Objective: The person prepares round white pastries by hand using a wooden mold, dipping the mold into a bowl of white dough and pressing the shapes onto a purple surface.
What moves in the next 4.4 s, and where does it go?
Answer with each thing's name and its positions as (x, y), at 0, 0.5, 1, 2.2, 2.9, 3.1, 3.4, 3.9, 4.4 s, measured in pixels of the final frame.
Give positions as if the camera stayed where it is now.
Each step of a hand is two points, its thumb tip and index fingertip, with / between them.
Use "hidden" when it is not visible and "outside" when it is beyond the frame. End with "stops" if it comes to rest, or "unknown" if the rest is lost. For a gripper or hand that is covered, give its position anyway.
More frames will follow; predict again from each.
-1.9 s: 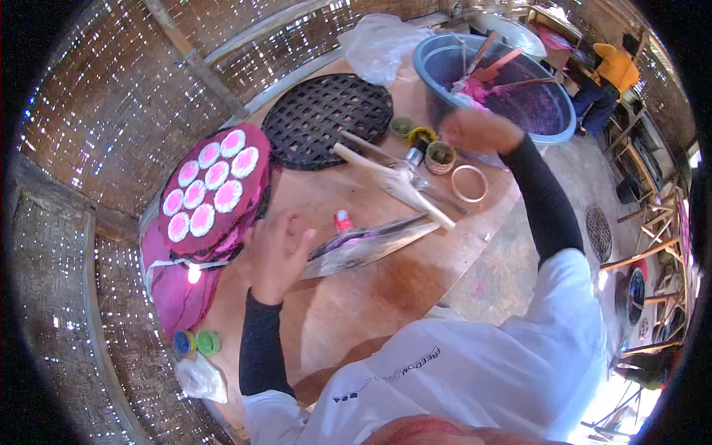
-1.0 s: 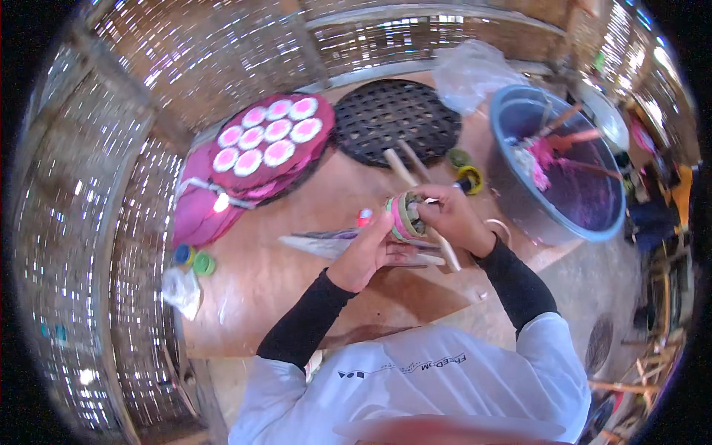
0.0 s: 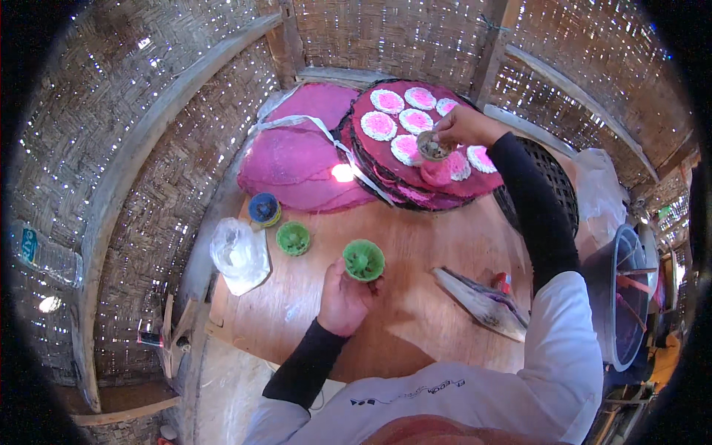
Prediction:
olive-brown small cup: (434, 145) (367, 98) stops
green small cup: (363, 260) (368, 262) (378, 215) (442, 85) stops
red-orange small cup: hidden hidden hidden (450, 193) (500, 140) stops
black woven round tray: (547, 189) (547, 189) (547, 189) (547, 189) (547, 189) (547, 189) (539, 194) (556, 178) (595, 166)
left hand: (338, 257)/(368, 252) (335, 257)/(376, 252) (349, 207)/(393, 210) (415, 190)/(452, 203) (376, 291)/(393, 289) (372, 310)/(376, 298) (419, 317)/(417, 301) (452, 326)/(449, 317) (490, 275)/(514, 280)
right hand: (436, 141)/(432, 140) (373, 88)/(378, 88) (394, 192)/(386, 188) (441, 171)/(426, 161) (498, 133)/(503, 136) (519, 167)/(525, 167) (511, 188)/(517, 187) (536, 156)/(545, 161) (583, 161)/(593, 156)

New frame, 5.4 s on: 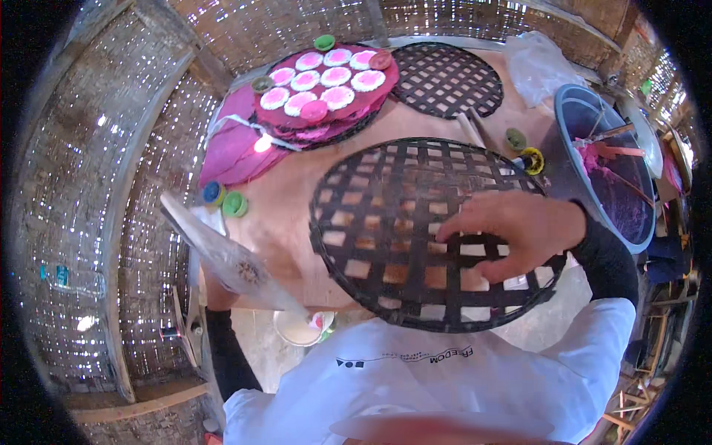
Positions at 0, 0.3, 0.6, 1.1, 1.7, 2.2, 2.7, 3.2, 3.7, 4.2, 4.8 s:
black woven round tray: (434, 231) (399, 224) (394, 220) stops
wooden press with red nozzle: (231, 259) (266, 255) (270, 247) (264, 238) stops
pale wooden plunger with crossbar: (473, 131) (473, 131) (473, 131) (476, 165) (227, 321) (217, 334) (227, 321) (227, 339) (308, 340) (296, 300) (366, 306)
metal press barrel with dark wooden handle: (506, 164) (506, 164) (506, 164) (517, 201) hidden hidden hidden (258, 321) (336, 338) (313, 324) (383, 286)
purple round mesh mat: (236, 145) (236, 145) (236, 145) (236, 145) (236, 145) (229, 139) (179, 95) (334, 166) (411, 215) (435, 206) (435, 206)
white ring mold: (540, 226) (540, 226) (540, 226) (540, 226) (540, 226) (540, 226) (540, 226) (540, 226) (540, 226) (540, 222) (407, 274)
left hand: (238, 264)/(232, 253) (265, 265)/(257, 249) (262, 255)/(262, 241) (257, 247)/(231, 214) (250, 311)/(220, 295) (244, 327)/(228, 316) (249, 317)/(238, 307) (249, 322)/(240, 315) (336, 325)/(319, 323) (332, 306)/(322, 299) (383, 285)/(373, 259)
right hand: (481, 281)/(448, 240) (418, 280)/(397, 254) (483, 209)/(504, 181) (497, 226)/(518, 196) (235, 166)/(226, 161) (228, 115)/(233, 115) (166, 69)/(170, 69) (426, 198)/(405, 193) (461, 266)/(450, 258) (531, 244)/(532, 236) (467, 251)/(466, 218)

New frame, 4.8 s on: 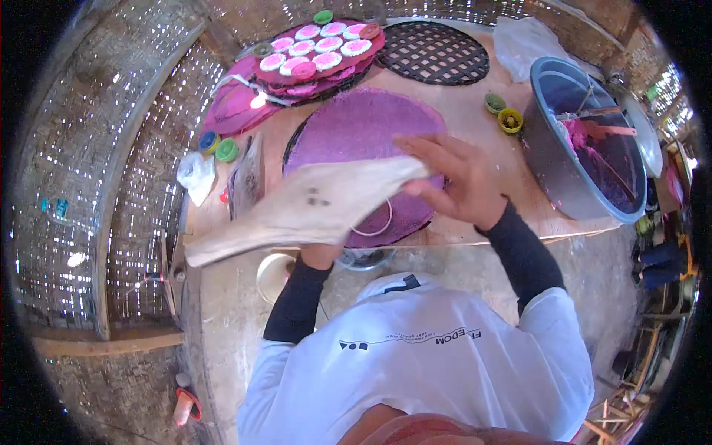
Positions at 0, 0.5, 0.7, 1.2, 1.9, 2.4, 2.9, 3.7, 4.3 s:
pale wooden plunger with crossbar: (311, 204) (474, 147) (619, 205) (486, 57) (509, 40) (506, 42) (510, 41) (483, 34) (430, 24)
metal press barrel with dark wooden handle: (340, 215) (403, 183) (394, 182) (364, 69) (515, 84) (518, 84) (525, 82) (518, 89) (456, 64)
brown wooden spatula: (595, 112) (595, 112) (595, 112) (595, 112) (582, 116) (590, 145) (582, 145) (618, 151) (579, 143)
left hand: (347, 218)/(339, 191) (406, 193)/(410, 184) (402, 205)/(414, 189) (421, 66)/(419, 44) (529, 75)/(521, 54) (528, 74)/(520, 55) (534, 73)/(524, 54) (506, 64)/(489, 52) (480, 74)/(464, 42)
right hand: (419, 170)/(419, 141) (451, 112)/(462, 67) (640, 180)/(638, 149) (562, 89)/(545, 83) (563, 121)/(563, 120) (571, 146)/(573, 147) (564, 144)/(567, 146) (627, 158)/(614, 156) (588, 171)/(585, 147)

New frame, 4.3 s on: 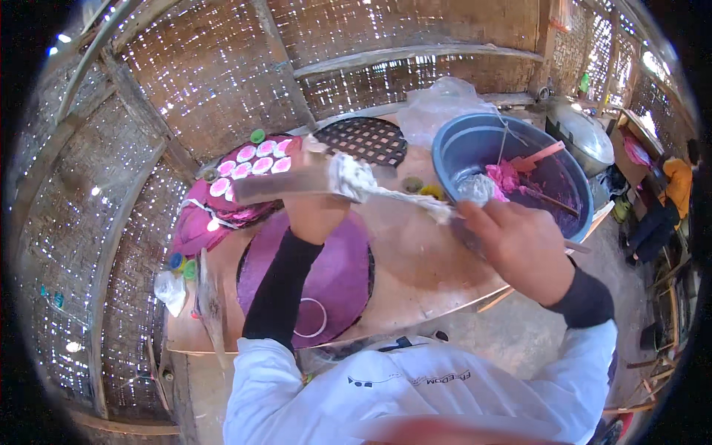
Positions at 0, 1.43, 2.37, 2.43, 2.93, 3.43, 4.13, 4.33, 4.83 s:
pale wooden plunger with crossbar: (309, 150) (312, 274) (360, 231) (362, 234) (338, 272) (310, 223) (288, 269) (287, 277) (281, 268)
metal press barrel with dark wooden handle: (339, 178) (213, 250) (308, 314) (311, 318) (324, 320) (282, 287) (285, 304) stops
brown wooden spatula: (456, 211) (507, 218) hidden hidden hidden hidden hidden hidden hidden
left hand: (363, 179)/(342, 155) (222, 253)/(226, 218) (336, 319)/(316, 302) (342, 325)/(322, 310) (345, 330)/(331, 317) (268, 306)/(264, 260) (199, 282)/(212, 253) (202, 283)/(209, 267) (188, 283)/(196, 240)
right hand: (476, 232)/(465, 211) (390, 222)/(343, 249) (372, 290)/(350, 213) (374, 298)/(349, 221) (351, 327)/(334, 256) (372, 267)/(357, 286) (338, 261)/(355, 291) (331, 273)/(349, 294) (336, 259)/(351, 287)

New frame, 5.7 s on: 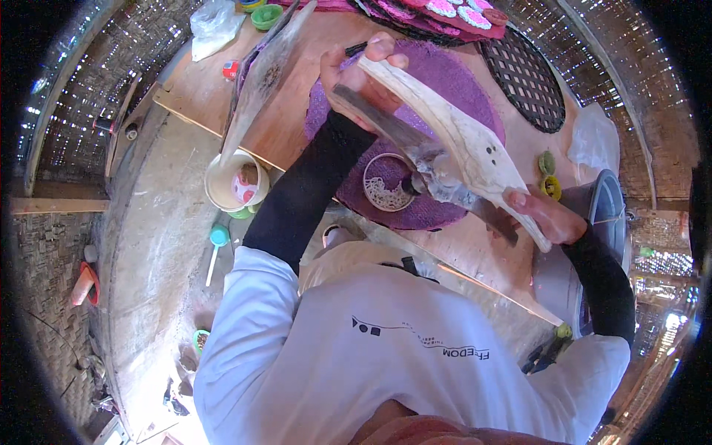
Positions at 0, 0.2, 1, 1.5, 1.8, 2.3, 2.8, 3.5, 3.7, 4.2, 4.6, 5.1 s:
pale wooden plunger with crossbar: (473, 150) (449, 141) (496, 130) (344, 41) (327, 64) (426, 130) (571, 195) (518, 180) (486, 161) (459, 152) (447, 159) (436, 148)
metal press barrel with dark wooden handle: (434, 169) (416, 163) (448, 141) (320, 103) (311, 121) (374, 149) (528, 169) (487, 166) (443, 154) (432, 182) (422, 185) (407, 161)
left hand: (327, 48)/(368, 43) (307, 41)/(344, 33) (404, 146)/(452, 92) (361, 120)/(339, 83) (350, 140)/(317, 97) (387, 169)/(375, 124) (427, 237)/(431, 217) (341, 224)/(357, 210) (400, 180)/(363, 93) (288, 39)/(347, 41) (304, 56)/(326, 81) (297, 54)/(311, 73)
right hand: (512, 191)/(486, 204) (490, 187)/(473, 202) (528, 194)/(494, 190) (395, 212)/(398, 149) (393, 208)/(395, 153) (507, 184)/(471, 139) (520, 255)/(503, 203) (490, 250)/(485, 213) (484, 240)/(473, 200) (495, 168)/(459, 197) (482, 177)/(459, 211) (466, 169)/(464, 195)

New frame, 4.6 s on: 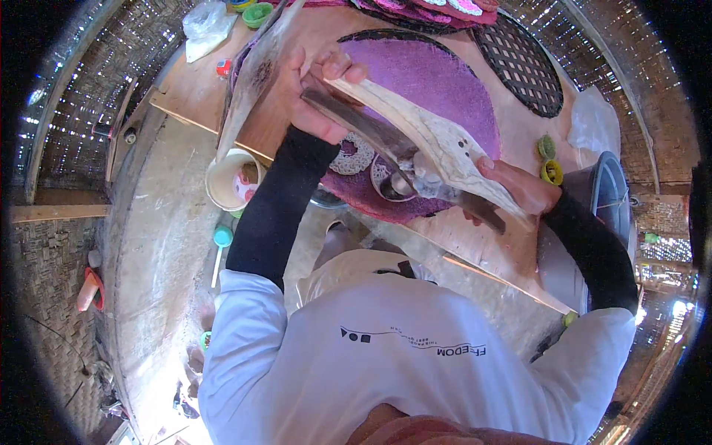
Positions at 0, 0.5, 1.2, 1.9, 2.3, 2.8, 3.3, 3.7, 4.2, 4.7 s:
black woven round tray: (400, 36) (400, 36) (400, 36) (400, 36) (400, 36) (400, 36) (400, 36) (385, 224) (371, 240) (358, 128)
pale wooden plunger with crossbar: (442, 141) (430, 132) (458, 107) (325, 61) (277, 38) (223, 101) (235, 111) (272, 103) (316, 84) (324, 79)
metal press barrel with dark wooden handle: (417, 169) (401, 146) (421, 128) (318, 107) (275, 87) (241, 129) (254, 137) (285, 138) (310, 128) (321, 122)
purple round mesh mat: (406, 122) (406, 122) (406, 122) (406, 122) (406, 122) (400, 122) (400, 113) (425, 135) (468, 181) (465, 146)
white ring mold: (395, 177) (395, 177) (395, 177) (453, 156) (463, 161) stops
left hand: (292, 49)/(316, 71) (286, 47)/(301, 65) (436, 170)/(443, 124) (363, 114)/(338, 84) (310, 90)/(297, 80) (273, 125)/(246, 106) (279, 139)/(259, 121) (316, 138)/(285, 109) (350, 132)/(320, 96) (363, 126)/(344, 99)
right hand: (479, 158)/(458, 195) (462, 152)/(463, 180) (514, 124)/(466, 161) (434, 182)/(464, 121) (475, 97)/(482, 77) (414, 56)/(419, 46) (415, 45)/(421, 42) (458, 86)/(465, 84) (517, 149)/(508, 150) (512, 173)/(505, 169)

